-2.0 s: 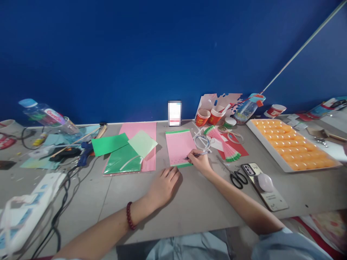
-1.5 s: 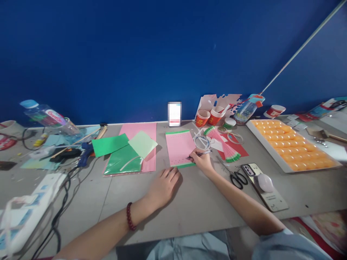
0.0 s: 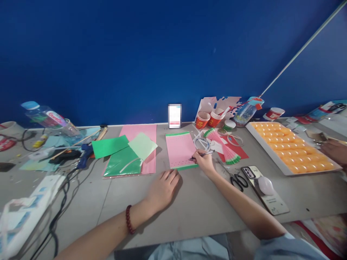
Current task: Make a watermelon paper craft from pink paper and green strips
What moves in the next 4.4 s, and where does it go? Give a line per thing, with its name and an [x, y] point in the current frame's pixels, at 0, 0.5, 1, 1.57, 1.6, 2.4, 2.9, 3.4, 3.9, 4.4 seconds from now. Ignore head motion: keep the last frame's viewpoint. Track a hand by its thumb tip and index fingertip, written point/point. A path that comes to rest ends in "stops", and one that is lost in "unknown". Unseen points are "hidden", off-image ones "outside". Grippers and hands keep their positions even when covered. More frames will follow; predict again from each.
black pen: [200, 156] [202, 154] [202, 154] [206, 152] [206, 152] [206, 151] [208, 151] stops
right hand: [195, 155]/[195, 158] [196, 154]/[196, 157] [197, 154]/[196, 158] [199, 152]/[198, 156] [199, 152]/[199, 156] [199, 153]/[199, 156] [201, 151]/[200, 155] stops

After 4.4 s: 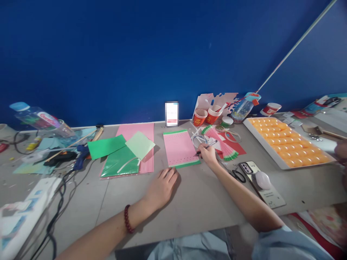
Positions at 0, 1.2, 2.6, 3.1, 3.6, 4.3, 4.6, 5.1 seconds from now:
black pen: [207, 147] [181, 158] [184, 157] [185, 157] [189, 155] stops
right hand: [200, 148]/[199, 152] [174, 160]/[174, 160] [177, 158]/[177, 159] [178, 158]/[178, 160] [182, 156]/[182, 158] [183, 157]/[182, 159] [182, 157]/[182, 159] [183, 155]/[182, 156]

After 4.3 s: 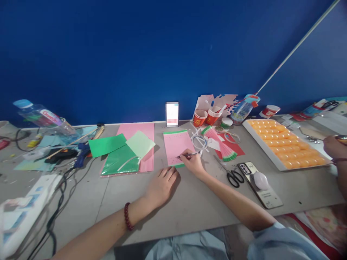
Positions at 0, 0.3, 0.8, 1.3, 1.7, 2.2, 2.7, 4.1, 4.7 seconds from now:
black pen: [188, 155] [188, 155] [189, 154] [191, 154] [191, 153] [191, 154] [194, 151] [197, 150] [197, 150]
right hand: [182, 156]/[182, 159] [182, 157]/[182, 158] [182, 155]/[182, 156] [185, 153]/[184, 156] [184, 153]/[184, 157] [185, 153]/[184, 156] [189, 152]/[188, 155] [192, 150]/[191, 154] [192, 151]/[191, 156]

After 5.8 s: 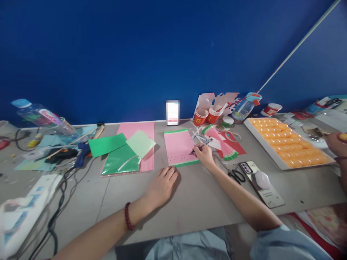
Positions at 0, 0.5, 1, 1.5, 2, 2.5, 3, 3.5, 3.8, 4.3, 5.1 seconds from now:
black pen: [200, 147] [200, 147] [202, 146] [203, 146] [206, 145] [205, 145] [209, 143] [185, 158] [184, 163] [182, 165] [156, 140]
left hand: [171, 182]/[179, 173] [171, 182]/[179, 173] [171, 182]/[179, 174] [172, 182]/[179, 173] [172, 181]/[179, 174] [171, 181]/[179, 174] [172, 178]/[179, 173] [169, 170]/[170, 168] [173, 175]/[169, 166] [172, 178]/[170, 166] [147, 147]/[149, 147]
right hand: [196, 149]/[195, 152] [196, 149]/[195, 152] [198, 146]/[198, 150] [198, 147]/[198, 150] [201, 144]/[201, 149] [201, 144]/[200, 149] [201, 142]/[200, 146] [186, 156]/[185, 157] [180, 165]/[180, 163] [178, 168]/[179, 168] [177, 151]/[174, 150]

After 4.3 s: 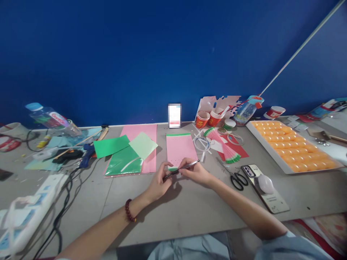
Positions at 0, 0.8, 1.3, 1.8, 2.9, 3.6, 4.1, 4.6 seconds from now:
pink paper sheet with green edge strips: [181, 151] [181, 151] [181, 152] [172, 158] [175, 153] [178, 150] stops
black pen: [184, 167] [158, 142] [141, 142] [151, 137] stops
light green paper piece: [143, 145] [143, 145] [143, 145] [139, 148] hidden [147, 133] [143, 131] [139, 129]
dark green paper piece: [112, 146] [112, 146] [112, 146] [109, 147] hidden [144, 129] [148, 129] [148, 129]
left hand: [174, 179]/[172, 168] [149, 148]/[152, 148] [137, 147]/[141, 144] [141, 149]/[138, 142] unknown
right hand: [179, 170]/[180, 170] [178, 153]/[175, 152] [169, 138]/[167, 134] [172, 137]/[173, 138] [183, 133]/[185, 132] [186, 131]/[188, 131] stops

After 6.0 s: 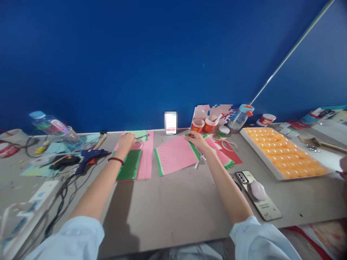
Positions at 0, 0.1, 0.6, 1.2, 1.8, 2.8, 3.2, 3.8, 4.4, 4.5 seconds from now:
pink paper sheet with green edge strips: [176, 155] [175, 155] [171, 153] [157, 145] [170, 154] [176, 162] stops
tangle of white tape backing strips: [200, 158] [200, 158] [200, 158] [196, 147] [197, 147] [197, 147] [197, 145] [194, 140] [199, 146] [199, 146]
left hand: [136, 138]/[137, 141] [140, 137]/[141, 139] [153, 144]/[153, 146] [138, 141]/[140, 141] [156, 168]/[166, 163] [156, 176]/[159, 176] stops
right hand: [184, 137]/[185, 137] [184, 138]/[185, 137] [190, 137]/[190, 137] [203, 157]/[199, 155] [195, 158]/[192, 145] [196, 170]/[194, 168] [196, 150]/[190, 149] [195, 141]/[194, 142] [195, 176]/[192, 175] [197, 174]/[194, 175]

